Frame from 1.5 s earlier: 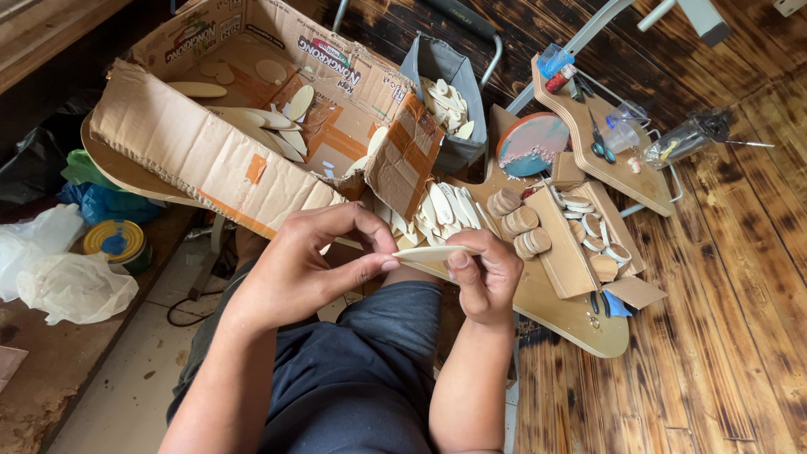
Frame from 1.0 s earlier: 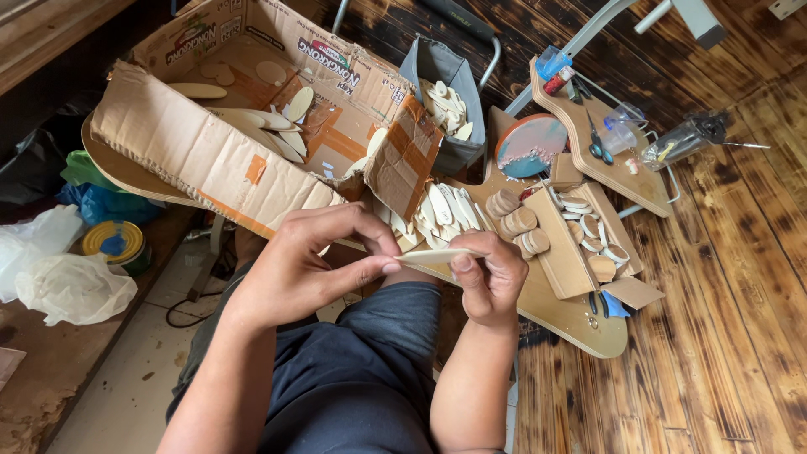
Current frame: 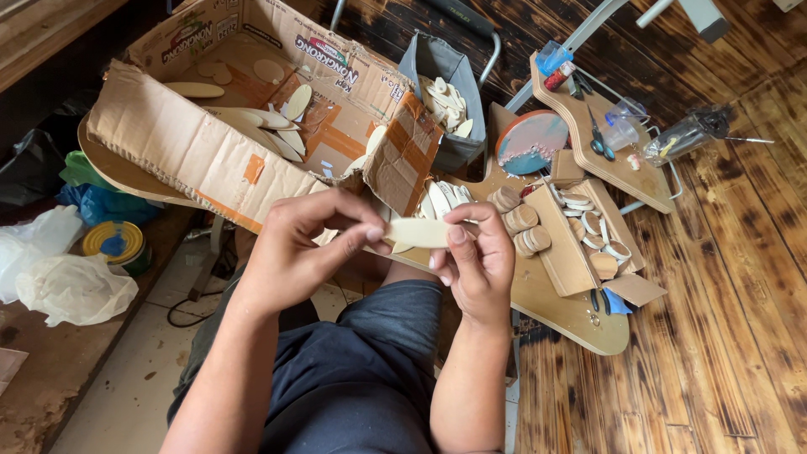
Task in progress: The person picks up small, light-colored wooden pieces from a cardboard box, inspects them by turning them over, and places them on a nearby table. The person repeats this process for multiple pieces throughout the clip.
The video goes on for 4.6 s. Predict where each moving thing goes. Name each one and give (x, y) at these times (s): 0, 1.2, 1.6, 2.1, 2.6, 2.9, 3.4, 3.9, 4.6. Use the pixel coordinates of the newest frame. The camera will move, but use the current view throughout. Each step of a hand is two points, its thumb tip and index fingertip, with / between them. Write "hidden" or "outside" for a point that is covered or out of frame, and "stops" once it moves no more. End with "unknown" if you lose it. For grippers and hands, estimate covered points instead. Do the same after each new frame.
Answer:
pale oval wooden piece: (419, 232) (415, 186) (427, 203) (409, 210) (402, 219) (403, 219) (392, 226) (406, 218) (395, 214)
left hand: (386, 237)/(387, 234) (389, 205)/(389, 184) (408, 227)/(404, 223) (373, 192)/(386, 195) (373, 185)/(368, 223) (371, 184)/(368, 224) (375, 186)/(376, 219) (380, 199)/(384, 247) (376, 196)/(350, 226)
right hand: (456, 227)/(441, 214) (433, 206)/(430, 178) (445, 193)/(417, 203) (458, 199)/(440, 229) (457, 207)/(444, 254) (457, 206)/(445, 256) (430, 221)/(418, 283) (438, 183)/(433, 233) (444, 191)/(434, 245)

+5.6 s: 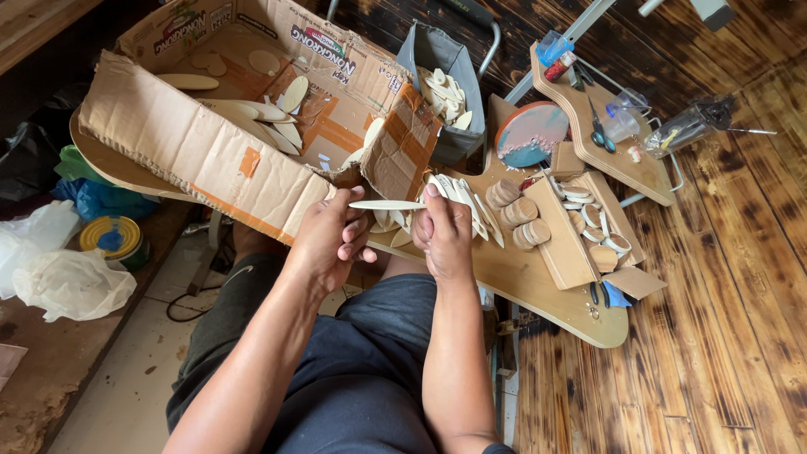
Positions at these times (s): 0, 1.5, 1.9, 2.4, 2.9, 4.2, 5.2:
pale oval wooden piece: (387, 204) (416, 189) hidden hidden hidden hidden hidden
pale oval wooden piece: hidden hidden hidden hidden hidden (362, 128) (388, 161)
pale oval wooden piece: hidden hidden hidden hidden hidden (382, 138) (313, 137)
large cardboard box with orange tape: (261, 108) (251, 94) (258, 98) (264, 100) (265, 103) (259, 96) (259, 96)
left hand: (365, 183)/(345, 216) (363, 133)/(372, 127) (324, 142)/(321, 119) (278, 159)/(273, 143) (256, 82)/(263, 87) (363, 156)/(372, 119) (319, 120)/(317, 121)
right hand: (433, 186)/(430, 237) (427, 208)/(430, 191) (425, 198)/(426, 179) (344, 203)/(343, 178) (347, 215)/(340, 192) (394, 148)/(399, 119) (423, 170)/(409, 179)

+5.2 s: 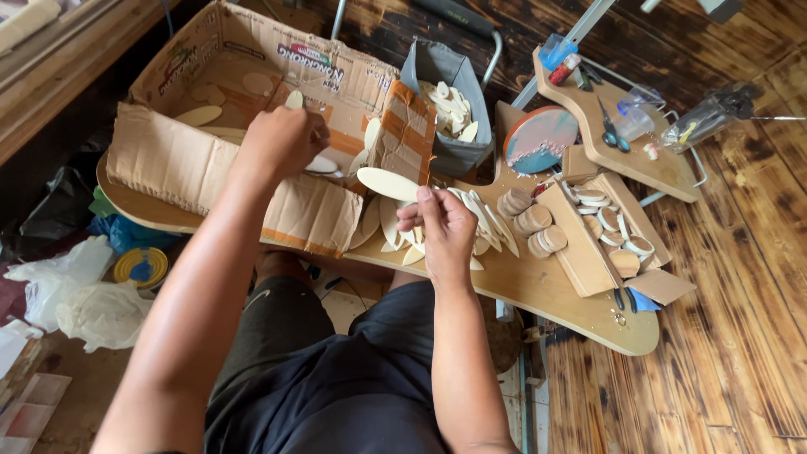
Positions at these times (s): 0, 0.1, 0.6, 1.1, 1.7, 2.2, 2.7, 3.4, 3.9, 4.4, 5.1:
pale oval wooden piece: (390, 184) (388, 178) (376, 198) (373, 203) (371, 213) (389, 223) (415, 242) (401, 227) (400, 230) (452, 193) (456, 215)
left hand: (323, 147)/(321, 147) (351, 150)/(350, 149) (357, 167)/(379, 165) (382, 216)/(365, 178) (343, 193)/(365, 210) (352, 206)/(370, 198) (396, 284)/(398, 248) (376, 236)/(384, 253) (376, 235)/(384, 252) (347, 227)/(353, 189) (287, 145)/(284, 152)
right hand: (425, 191)/(413, 200) (420, 195)/(413, 189) (393, 225)/(399, 207) (398, 227)/(400, 208) (401, 226)/(390, 249) (424, 215)/(410, 243) (450, 205)/(435, 238) (440, 205)/(427, 244) (440, 212)/(427, 249) (470, 221)/(459, 229) (462, 227)/(455, 246)

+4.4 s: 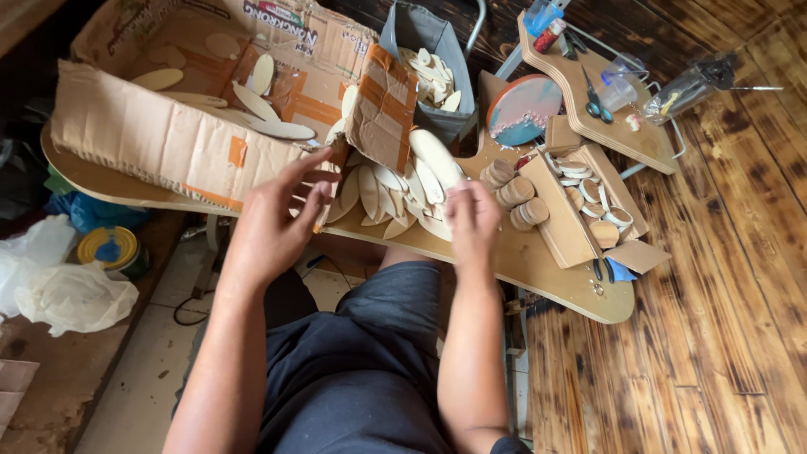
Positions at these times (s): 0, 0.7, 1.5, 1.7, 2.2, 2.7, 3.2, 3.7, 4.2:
pale oval wooden piece: (436, 159) (440, 183) hidden hidden hidden hidden hidden hidden hidden
oval wooden piece marked BALI: (261, 74) (261, 74) (282, 55) (366, 144) (371, 193) (366, 192) (367, 196) stops
left hand: (326, 190)/(331, 151) (257, 103)/(255, 111) (261, 88)/(267, 70) (337, 138)/(338, 154) (332, 189)/(341, 174) (330, 189)/(331, 173) (316, 180)/(346, 162) (333, 196)/(349, 168) (329, 195)/(348, 174)
right hand: (455, 188)/(443, 197) (446, 195)/(439, 214) (430, 189)/(424, 210) (411, 192)/(408, 176) (401, 209)/(396, 197) (396, 211)/(396, 196) (395, 215)/(394, 199) (397, 215)/(396, 199) (415, 205)/(398, 196)

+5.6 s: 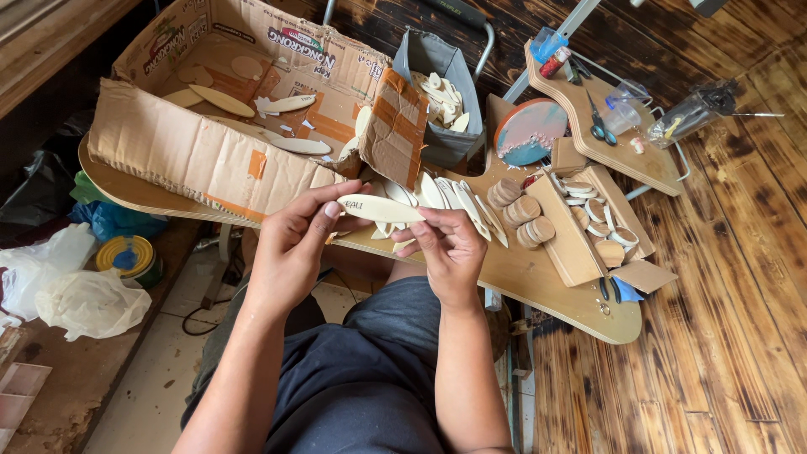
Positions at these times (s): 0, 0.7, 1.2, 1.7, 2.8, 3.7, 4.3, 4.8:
oval wooden piece marked BALI: (381, 209) (384, 211) (385, 212) (385, 210) (374, 224) (482, 208) hidden hidden
oval wooden piece marked BALI: (291, 103) (291, 103) (291, 103) (291, 103) (291, 103) (291, 103) (297, 107) (399, 217)
left hand: (337, 202)/(360, 179) (337, 205)/(352, 192) (338, 207)/(353, 193) (340, 208)/(355, 191) (336, 206)/(332, 215) (249, 75)/(257, 65) (271, 103)/(269, 93) (377, 200)/(377, 211)
right hand: (419, 224)/(419, 212) (425, 225)/(426, 212) (424, 225)/(426, 212) (426, 223)/(428, 209) (395, 244)/(392, 246) (494, 231)/(481, 236) (493, 226)/(482, 223) (435, 233)/(425, 212)

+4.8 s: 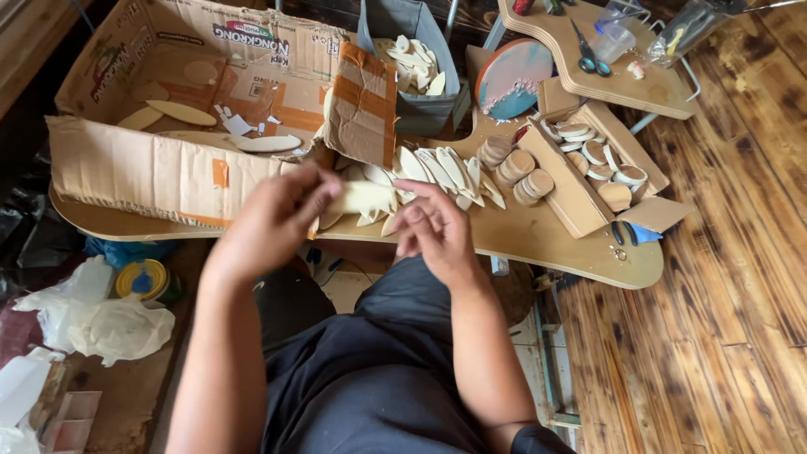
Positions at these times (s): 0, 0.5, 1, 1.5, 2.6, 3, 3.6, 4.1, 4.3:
oval wooden piece marked BALI: (362, 198) (363, 215) (360, 220) (355, 217) stops
left hand: (334, 185)/(341, 195) (327, 209)/(325, 219) (322, 209)/(324, 232) (317, 210)/(321, 226) (305, 220)/(313, 212) (316, 231)/(314, 209) (304, 233)/(305, 217) (303, 228)/(314, 214) (297, 222)/(310, 212)
right hand: (409, 207)/(397, 186) (407, 209)/(397, 206) (404, 211)/(396, 212) (402, 211)/(392, 209) (393, 213)/(399, 208) (398, 217)/(404, 220) (394, 223)/(398, 224) (396, 221)/(403, 218) (396, 226)/(399, 210)

